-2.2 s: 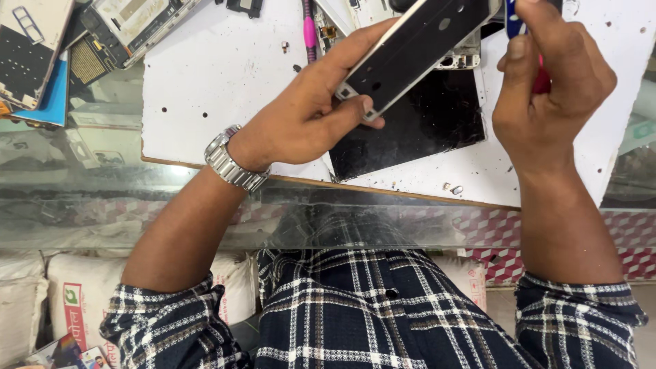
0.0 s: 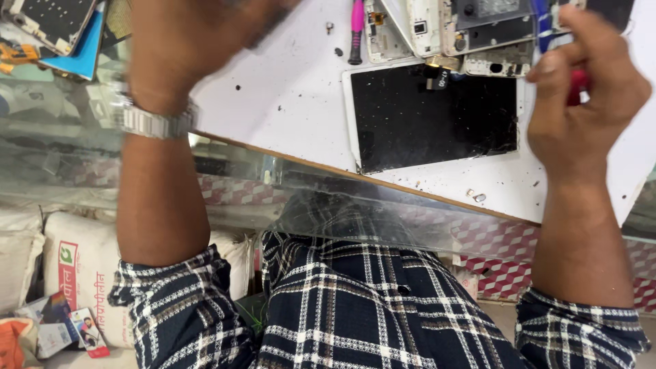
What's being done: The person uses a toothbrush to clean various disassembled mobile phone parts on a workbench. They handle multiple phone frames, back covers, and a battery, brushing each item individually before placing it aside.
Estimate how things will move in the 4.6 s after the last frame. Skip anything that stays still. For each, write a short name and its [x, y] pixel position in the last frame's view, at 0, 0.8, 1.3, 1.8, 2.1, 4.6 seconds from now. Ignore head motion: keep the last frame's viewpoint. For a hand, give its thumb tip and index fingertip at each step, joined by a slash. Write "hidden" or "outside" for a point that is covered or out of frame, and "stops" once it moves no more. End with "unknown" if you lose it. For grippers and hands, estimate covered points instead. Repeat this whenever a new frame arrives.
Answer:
blue and pink toothbrush: [554, 51] [419, 107] [487, 59] [492, 50] [425, 52] [550, 29]
phone display with silver metal back: [269, 21] [451, 48] [408, 54] [411, 53] [366, 11] [471, 22]
left hand: [273, 6]/outside [404, 9]/[409, 13] [382, 4]/[385, 18] [380, 13]/outside outside outside
right hand: [560, 52]/[563, 16] [447, 88]/[436, 96] [469, 92]/[472, 97] [466, 83]/[457, 91] [454, 90]/[441, 69] [532, 27]/outside

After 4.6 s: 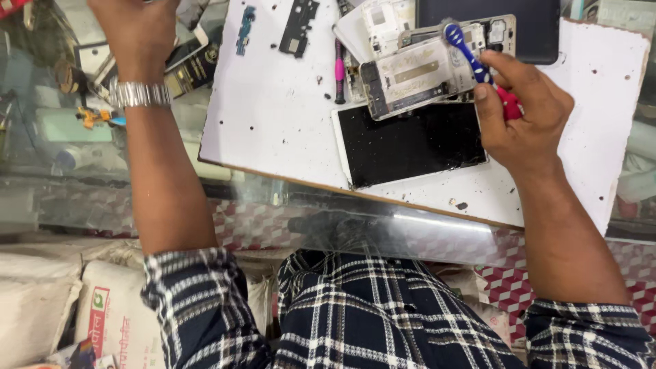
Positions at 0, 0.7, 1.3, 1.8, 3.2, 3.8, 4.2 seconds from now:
blue and pink toothbrush: [482, 74] [462, 85] [463, 75] [415, 109] [416, 109] [459, 92] [466, 93]
silver battery with yellow edges: hidden [391, 83] [397, 89] [397, 89] [376, 59] [381, 81] [382, 99]
left hand: outside [365, 91]/[358, 62] [358, 86]/[359, 68] [358, 89]/[361, 65] [324, 57]/[338, 35] [337, 69]/[360, 56] [344, 75]/[370, 69]
right hand: [470, 73]/[476, 50] [465, 90]/[462, 66] [457, 114]/[456, 89] [451, 114]/[441, 92] [445, 126]/[430, 102] [466, 108]/[461, 78] [471, 103]/[474, 74]

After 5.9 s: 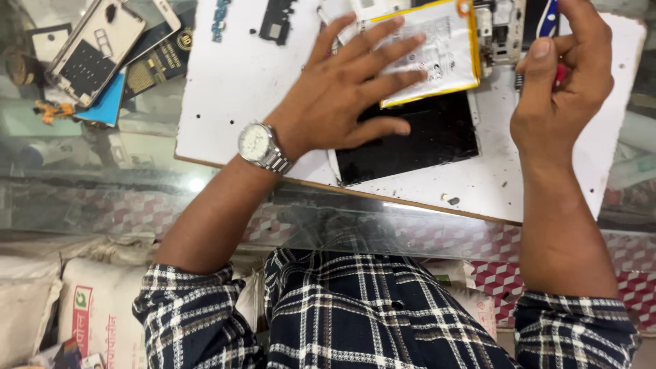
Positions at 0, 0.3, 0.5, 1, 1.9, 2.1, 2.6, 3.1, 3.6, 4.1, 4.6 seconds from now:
blue and pink toothbrush: [546, 31] [511, 33] [524, 31] [502, 47] [410, 99] [461, 69] [452, 78] [405, 103] [553, 31] [504, 44] [546, 40]
silver battery with yellow edges: [428, 53] [418, 149] stops
silver phone frame with black flex cable: hidden hidden hidden outside [428, 51] [413, 49] [394, 41] [382, 39] [434, 41] [444, 38] [444, 38]
right hand: [541, 30]/outside [508, 46]/[527, 14] [516, 49]/[531, 22] [497, 60]/[510, 34] [445, 92]/[428, 82] [457, 94]/[440, 75] [459, 100]/[443, 80] [452, 98]/[422, 91] [542, 43]/outside [493, 35]/outside [555, 42]/[562, 4]

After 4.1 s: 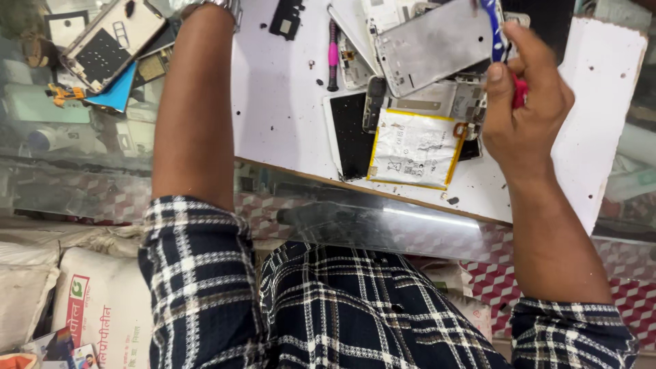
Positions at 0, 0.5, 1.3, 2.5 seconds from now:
blue and pink toothbrush: [500, 51] [543, 49] [515, 65] [398, 93]
dark teal back cover with dotted patch: hidden [410, 10] [455, 57] [422, 57]
right hand: [490, 42]/[502, 2] [552, 51]/[560, 14] [490, 94]/[522, 60] [457, 94]/[441, 88]

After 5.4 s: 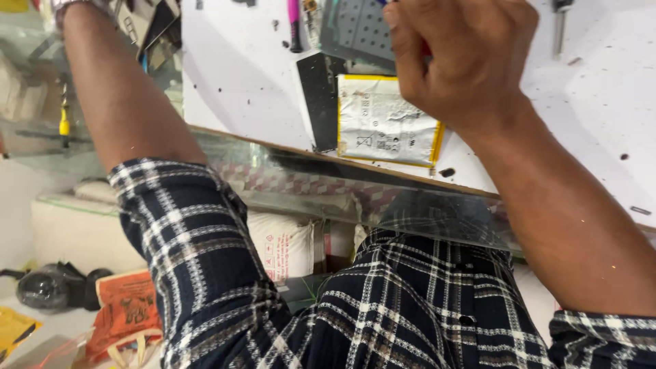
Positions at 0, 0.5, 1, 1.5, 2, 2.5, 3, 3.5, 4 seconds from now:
blue and pink toothbrush: [395, 8] [427, 46] [503, 4] outside outside [376, 21] [398, 32] [394, 27] outside
gold back cover with black patch: hidden hidden [374, 26] outside outside outside outside outside [287, 1]
right hand: [417, 14]/[397, 2] [414, 14]/[400, 10] outside/[487, 3] outside [467, 1]/outside [432, 43]/[392, 17] [443, 51]/[409, 24] [454, 35]/[407, 26] [473, 16]/outside

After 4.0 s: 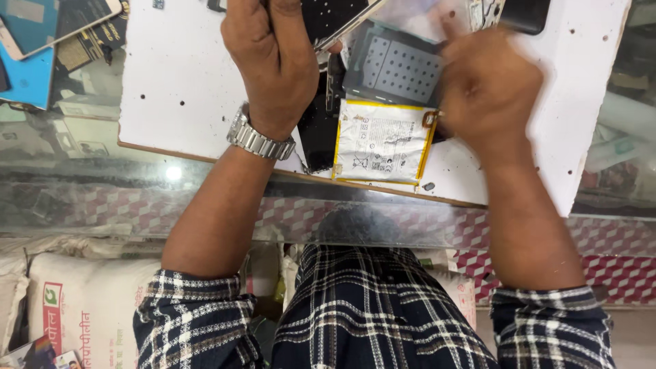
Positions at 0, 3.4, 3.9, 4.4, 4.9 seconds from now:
blue and pink toothbrush: [439, 12] [404, 31] [339, 68] [452, 45] [398, 61]
gold back cover with black patch: [333, 15] [355, 42] [355, 42] [355, 42] hidden
gold-bezel phone front glass: [56, 21] hidden [341, 52] [330, 52] [376, 55]
right hand: [439, 53]/[411, 28] [424, 47]/[415, 11] [392, 65]/[361, 43] [383, 92]/[413, 42] [403, 77]/[423, 50]

